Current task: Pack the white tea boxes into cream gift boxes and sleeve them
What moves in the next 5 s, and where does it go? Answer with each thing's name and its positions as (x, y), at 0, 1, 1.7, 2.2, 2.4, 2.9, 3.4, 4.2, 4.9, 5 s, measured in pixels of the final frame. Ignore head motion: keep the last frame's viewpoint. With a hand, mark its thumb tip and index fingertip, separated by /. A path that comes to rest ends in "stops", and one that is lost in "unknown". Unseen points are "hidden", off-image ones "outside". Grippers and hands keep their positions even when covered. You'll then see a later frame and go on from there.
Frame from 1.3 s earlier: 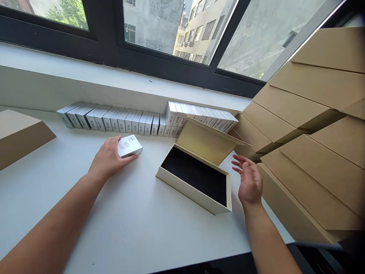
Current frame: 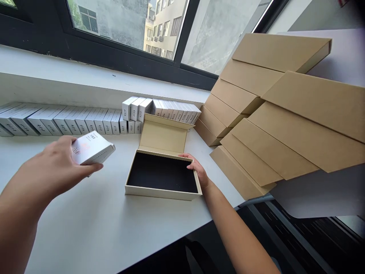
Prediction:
tan gift box with hinged lid: (163, 167) (157, 173) (157, 177) (157, 180) (154, 182) (153, 182) (153, 181) (153, 183) (150, 188) (150, 188)
white tea box stack: hidden (153, 180) (124, 180) (117, 182) (130, 197) stops
white tea box: (128, 107) (128, 107) (128, 107) (128, 107) (128, 107) (128, 107) (109, 99) (72, 77) (115, 130) (120, 136)
white tea box: (137, 107) (137, 107) (137, 107) (137, 107) (137, 107) (137, 107) (122, 102) (97, 92) (144, 142) (152, 148)
right hand: (188, 167)/(180, 156) (180, 170)/(171, 157) (180, 171)/(171, 160) (177, 173)/(168, 164) (179, 166)/(169, 163) (181, 160)/(172, 158) (181, 159)/(175, 158) (179, 159)/(172, 160) (175, 170)/(179, 150) (161, 175)/(174, 143)

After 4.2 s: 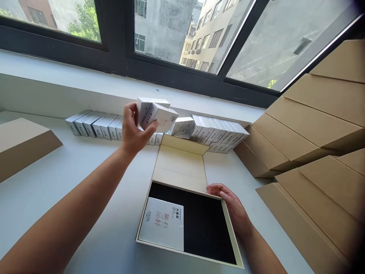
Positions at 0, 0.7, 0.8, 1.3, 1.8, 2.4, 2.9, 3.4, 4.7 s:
tan gift box with hinged lid: (185, 212) (189, 227) stops
white tea box: (147, 108) (172, 155) (175, 161) (176, 172) (188, 197) (181, 218) (182, 230) (171, 215) (182, 218)
white tea box: (160, 118) (197, 175) (199, 179) (224, 193) (221, 162) (217, 212) (195, 199) (192, 210) (201, 216)
left hand: (155, 124)/(142, 109) (184, 163)/(174, 152) (192, 180)/(177, 159) (173, 188)/(160, 176) (180, 214)/(182, 218) (170, 208)/(185, 225) (171, 208)/(182, 221) (167, 207)/(177, 210) (187, 225)/(210, 227)
right hand: (220, 190)/(210, 188) (220, 210)/(227, 185) (206, 215)/(223, 176) (222, 199)/(242, 190) (229, 170)/(225, 161) (222, 193)/(207, 181) (203, 186)/(194, 170) (199, 194)/(189, 168) (210, 258)/(191, 177)

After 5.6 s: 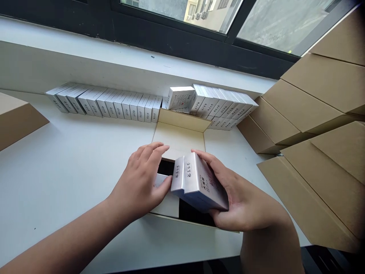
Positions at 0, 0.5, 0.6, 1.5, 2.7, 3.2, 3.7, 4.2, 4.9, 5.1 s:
tan gift box with hinged lid: (182, 183) (183, 183) (183, 183) (182, 185) (181, 194) (179, 203) (189, 174) (180, 183) (182, 180) (180, 180)
white tea box: (179, 175) (183, 192) (182, 192) (182, 216) (182, 216) (182, 216) hidden hidden hidden hidden
white tea box: (204, 183) (205, 194) (204, 194) (203, 205) (206, 271) (206, 271) (206, 271) hidden hidden hidden
left hand: (166, 174)/(169, 149) (167, 169)/(163, 154) (167, 169)/(163, 154) (167, 169)/(162, 155) (163, 162)/(142, 171) (157, 178)/(159, 168) (123, 128)/(142, 131) (130, 132)/(147, 133) (166, 207)/(165, 152) (172, 218)/(170, 158)
right hand: (213, 211)/(190, 153) (212, 215)/(190, 171) (207, 218)/(188, 173) (185, 194)/(181, 184) (198, 144)/(209, 133) (204, 141)/(208, 138) (267, 159)/(274, 152) outside/(264, 136) (219, 139)/(199, 145) (218, 138)/(198, 144)

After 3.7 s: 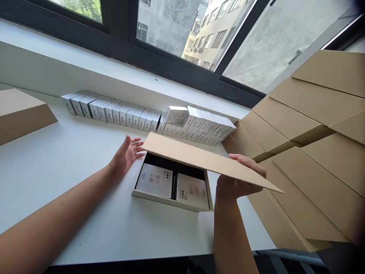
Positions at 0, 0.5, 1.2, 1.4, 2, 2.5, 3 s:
tan gift box with hinged lid: (180, 177) (171, 184) (174, 180) (172, 179) (131, 149) (65, 121) outside
left hand: (131, 133)/(143, 138) (136, 137)/(147, 140) (160, 200)/(161, 157) (163, 209)/(165, 162) (122, 163)/(130, 126) unknown
right hand: (232, 164)/(237, 160) (299, 182)/(233, 149) (205, 150)/(189, 154) (204, 150)/(189, 153) (202, 153)/(182, 154) (188, 156)/(179, 157) (200, 154)/(195, 155)

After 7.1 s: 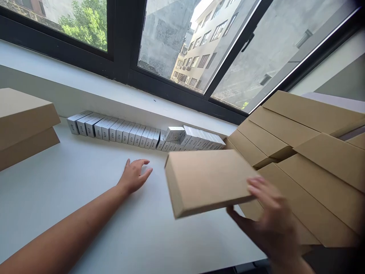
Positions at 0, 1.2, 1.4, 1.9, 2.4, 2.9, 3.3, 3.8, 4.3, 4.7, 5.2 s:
tan gift box with hinged lid: (212, 181) (184, 184) (185, 184) (186, 187) (189, 191) (192, 201) (196, 210) stops
left hand: (151, 168)/(150, 164) (153, 178)/(157, 178) (159, 187)/(159, 176) (162, 192)/(159, 173) (157, 186)/(164, 168) (158, 179)/(164, 172) (160, 188)/(162, 172) (162, 193)/(161, 175) (160, 177)/(160, 175) (159, 177)/(159, 175) (159, 174)/(159, 171)
right hand: (234, 202)/(252, 189) (199, 193)/(211, 179) (200, 193)/(210, 182) (202, 194)/(214, 187) (274, 208)/(248, 193) (227, 177)/(230, 177) (221, 180)/(224, 179) (211, 181)/(212, 174) (194, 148)/(192, 139) (176, 134)/(172, 131) (177, 138)/(173, 138)

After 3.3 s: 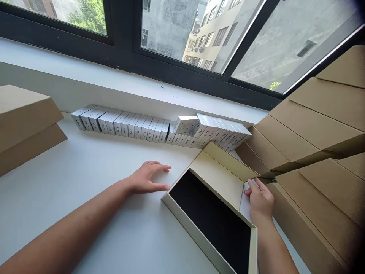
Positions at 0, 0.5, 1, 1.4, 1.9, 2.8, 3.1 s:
white tea box: (187, 125) (187, 125) (187, 125) (185, 126) (180, 131) (154, 147) (154, 146)
left hand: (169, 188)/(171, 169) (171, 194)/(170, 172) (168, 175)/(169, 172) (167, 175)/(168, 171) (167, 172)/(168, 167) (156, 154)/(156, 147) (155, 153)/(155, 146)
right hand: (245, 179)/(248, 177) (232, 179)/(232, 171) (210, 141)/(208, 129) (187, 124)/(183, 120) (188, 128)/(183, 129) (192, 126)/(203, 116) (193, 129)/(194, 121)

